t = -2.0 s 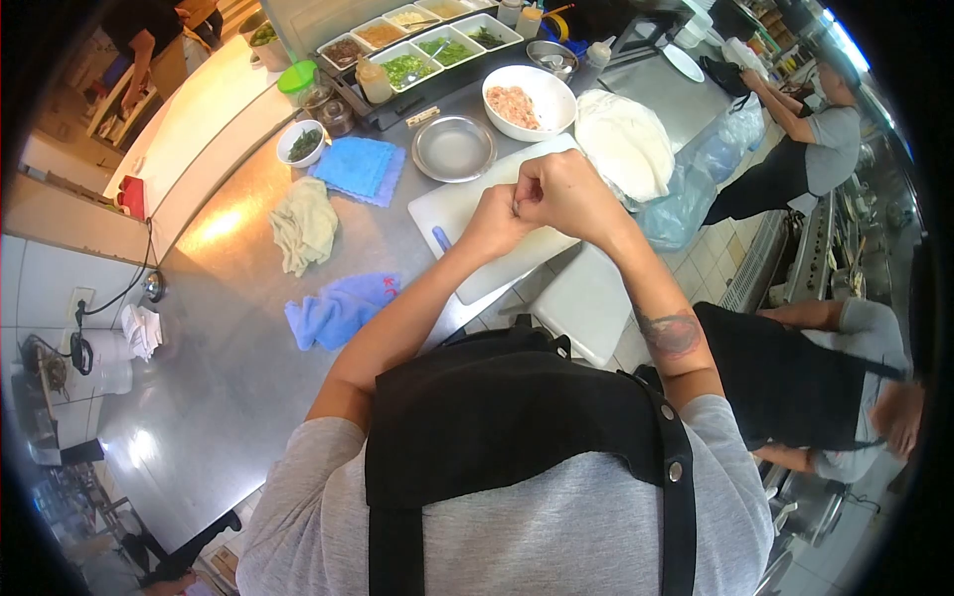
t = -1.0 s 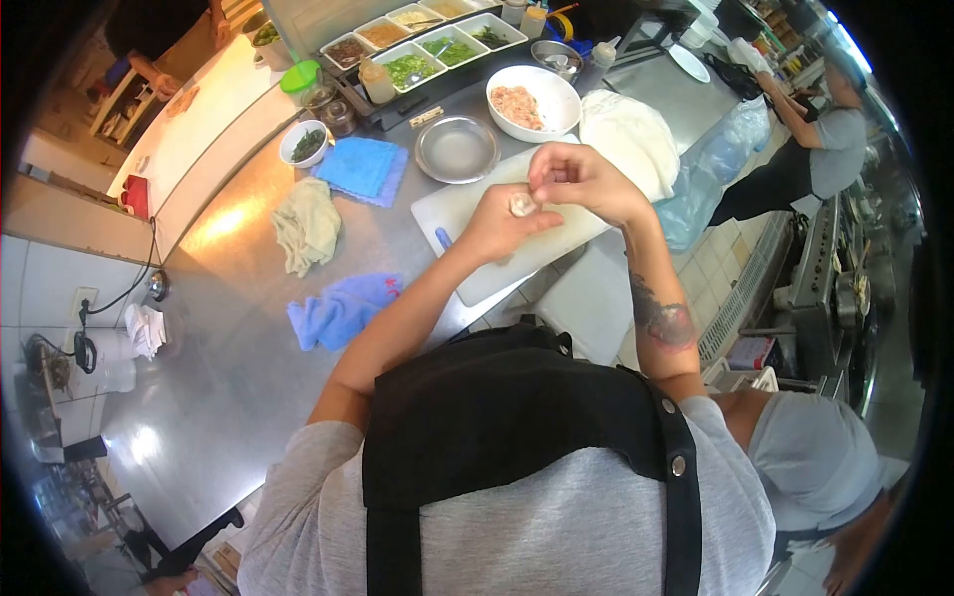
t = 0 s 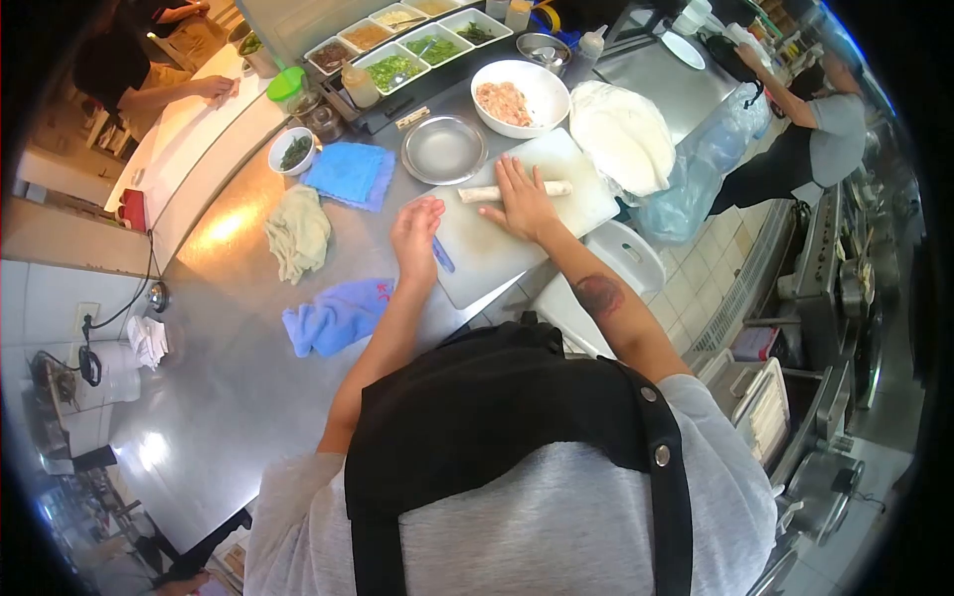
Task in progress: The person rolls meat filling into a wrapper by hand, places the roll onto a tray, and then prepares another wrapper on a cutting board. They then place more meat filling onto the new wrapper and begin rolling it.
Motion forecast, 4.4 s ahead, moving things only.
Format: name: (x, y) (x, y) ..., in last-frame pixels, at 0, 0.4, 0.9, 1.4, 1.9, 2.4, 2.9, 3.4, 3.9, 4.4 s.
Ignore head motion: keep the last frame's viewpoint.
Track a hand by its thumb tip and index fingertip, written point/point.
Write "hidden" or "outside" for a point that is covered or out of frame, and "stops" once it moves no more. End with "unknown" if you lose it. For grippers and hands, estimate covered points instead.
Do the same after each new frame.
finished spring roll: (516, 191) (524, 230) (532, 270) (682, 384) (746, 452) (743, 469) stops
left hand: (420, 204)/(426, 200) (432, 217)/(437, 218) (483, 210)/(485, 209) (634, 275)/(634, 278) (698, 366)/(694, 365) (710, 370)/(706, 368) (694, 367)/(691, 366) (652, 364)/(648, 363) (678, 377)/(674, 374) (684, 385)/(678, 382)
right hand: (482, 212)/(502, 161) (523, 265)/(516, 225) (533, 285)/(537, 269) (676, 378)/(679, 379) (752, 449)/(746, 450) (749, 470)/(740, 480) (748, 465)/(744, 475) stops

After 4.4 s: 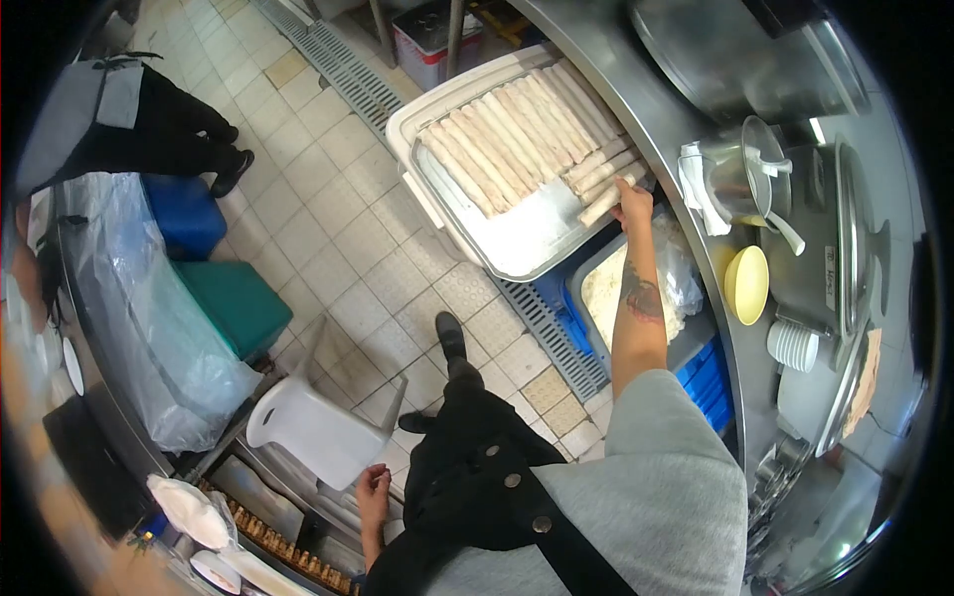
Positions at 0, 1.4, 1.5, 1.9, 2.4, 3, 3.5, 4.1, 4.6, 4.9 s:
thin round white wrapper: (189, 511) (189, 511) (189, 511) (189, 511) (189, 511) (189, 511) (191, 517) (187, 534) (188, 523) outside
left hand: (386, 473)/(384, 468) (397, 483)/(392, 476) (398, 483)/(393, 475) (380, 503)/(371, 495) (375, 550)/(366, 546) outside outside (198, 548)/(188, 557) (178, 560)/(183, 560) outside
right hand: (617, 175)/(618, 185) (472, 170)/(481, 161) (487, 200)/(488, 191) (480, 231)/(460, 205) (383, 461)/(381, 448) (238, 545)/(230, 542) (178, 521)/(175, 512) (186, 547)/(184, 539) (206, 518)/(196, 520) (215, 563)/(185, 561)

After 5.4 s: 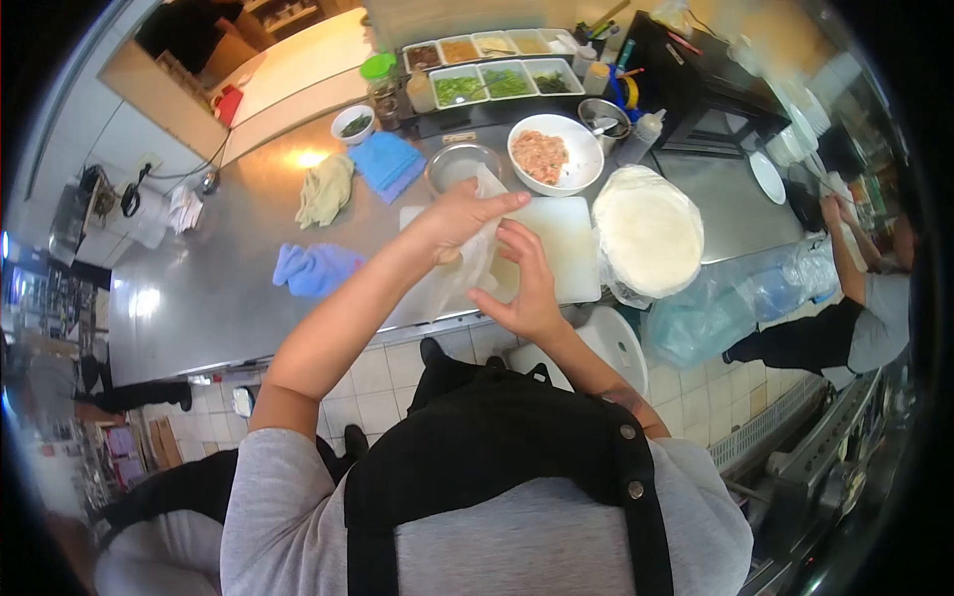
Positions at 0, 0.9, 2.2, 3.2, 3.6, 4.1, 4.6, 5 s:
thin round white wrapper: (465, 250) (481, 250) (493, 262) stops
left hand: (524, 194)/(503, 191) (435, 221)/(432, 190) (436, 298)/(431, 273) (434, 296)/(431, 269) (427, 294)/(416, 260) (430, 295)/(416, 259) (419, 300)/(410, 260) (426, 302)/(412, 263)
right hand: (481, 277)/(495, 238) (541, 243)/(542, 242) (471, 209)/(466, 200) (533, 281)/(563, 253) (467, 215)/(462, 202) (450, 264)/(459, 215) (446, 256)/(448, 218) (513, 160)/(520, 142)

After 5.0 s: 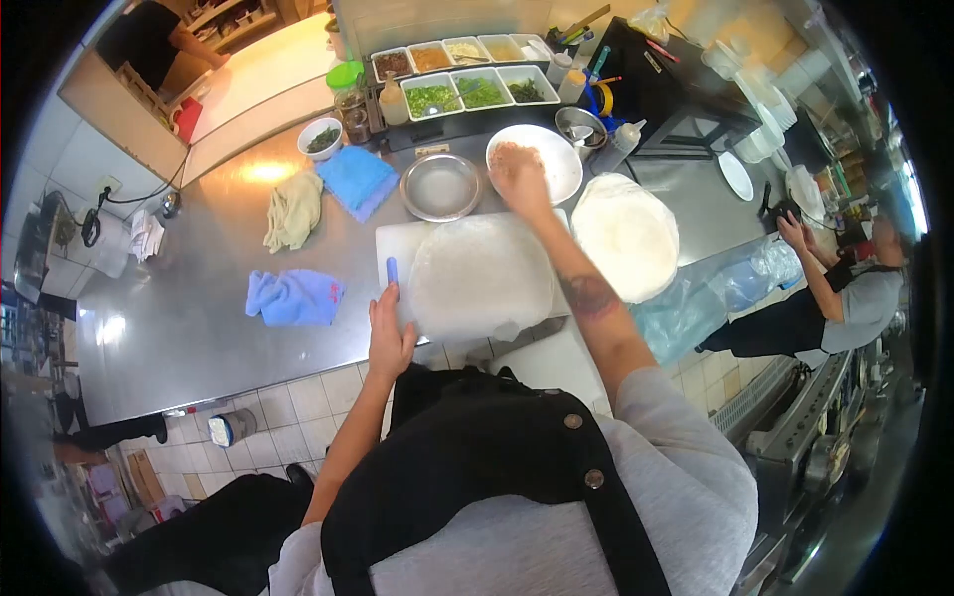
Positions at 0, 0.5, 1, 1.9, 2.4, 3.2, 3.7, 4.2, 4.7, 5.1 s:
portion of pink minced meat filling: hidden (526, 168) (532, 158) (538, 177) (548, 181) (475, 279) (466, 289) (468, 296) stops
left hand: (410, 326)/(394, 287) (415, 329)/(399, 291) (415, 329)/(402, 295) (416, 329)/(404, 300) (414, 330)/(404, 301) (452, 301)/(452, 277) (457, 305)/(460, 294) (461, 310)/(469, 286) (463, 312)/(462, 298) (459, 309)/(460, 295)
right hand: (494, 175)/(501, 156) (526, 175)/(525, 160) (526, 157)/(528, 146) (548, 188)/(544, 177) (554, 188)/(551, 180) (478, 285)/(473, 266) (472, 306)/(472, 293) stops

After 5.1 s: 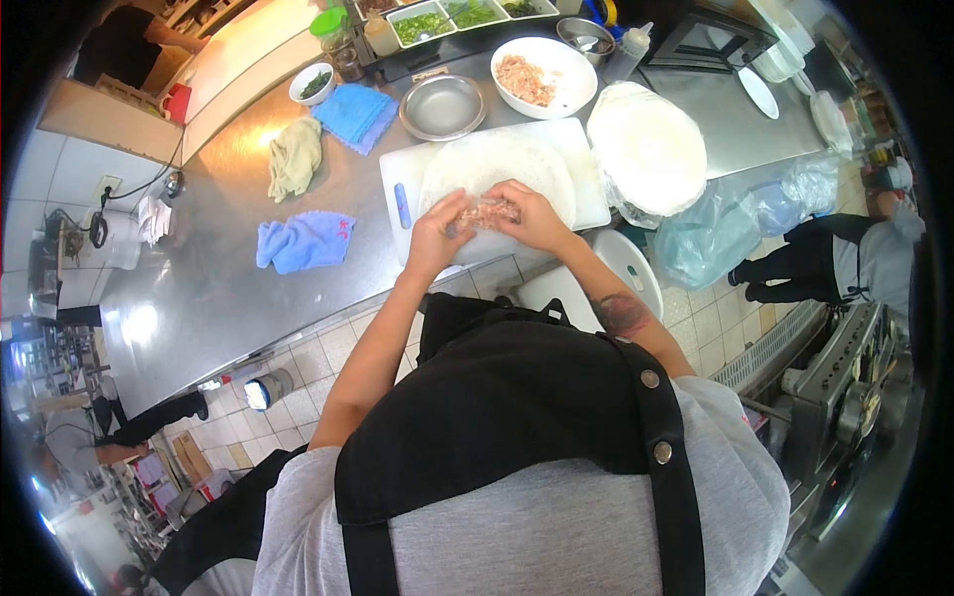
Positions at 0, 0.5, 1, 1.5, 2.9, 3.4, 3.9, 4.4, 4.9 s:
portion of pink minced meat filling: (484, 213) (485, 219) (489, 225) (490, 217) (507, 214) (507, 216) (505, 217) (502, 218) (515, 216)
left hand: (474, 227)/(473, 212) (477, 231)/(483, 215) (468, 243)/(470, 221) (475, 230)/(475, 214) (519, 224)/(525, 207) (489, 225)/(489, 213) (482, 220)/(485, 210) (467, 229)/(470, 215) (460, 234)/(459, 216)
right hand: (492, 223)/(487, 206) (496, 230)/(487, 210) (508, 231)/(500, 211) (501, 219)/(499, 209) (539, 230)/(529, 198) (532, 222)/(526, 197) (510, 225)/(510, 201) (527, 221)/(528, 206) (552, 221)/(546, 198)

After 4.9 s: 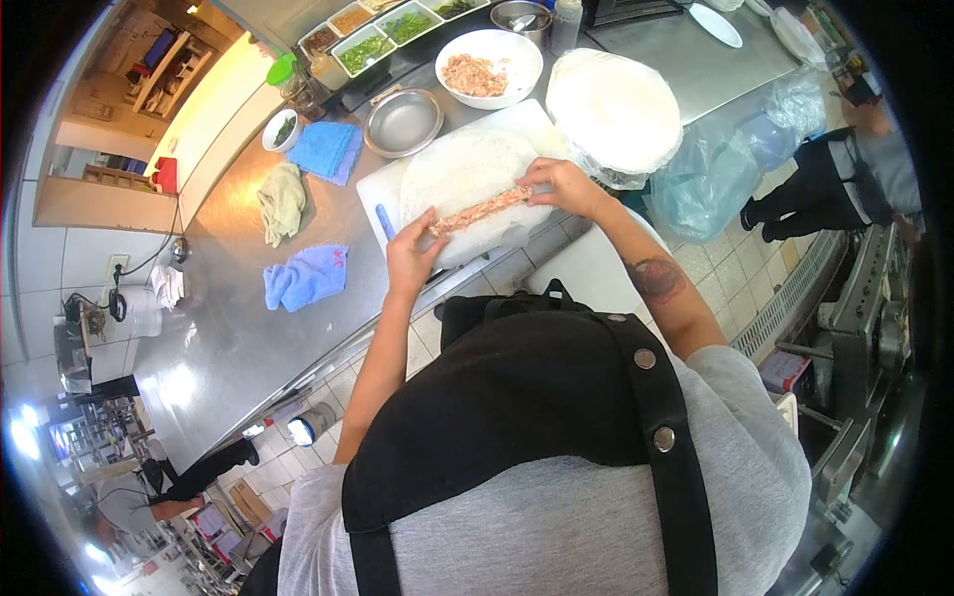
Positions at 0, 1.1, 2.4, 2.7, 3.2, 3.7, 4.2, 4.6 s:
left hand: (444, 239)/(439, 222) (436, 238)/(439, 220) (431, 228)/(429, 220) (410, 189)/(409, 177) (454, 213)/(454, 191) (451, 217)/(450, 206) (503, 202)/(501, 178) (504, 195)/(504, 184)
right hand: (530, 205)/(518, 184) (445, 243)/(448, 227) (519, 189)/(518, 184) (503, 151)/(502, 147) (472, 204)/(462, 191) (473, 209)/(465, 199) (521, 188)/(506, 173) (519, 193)/(514, 182)

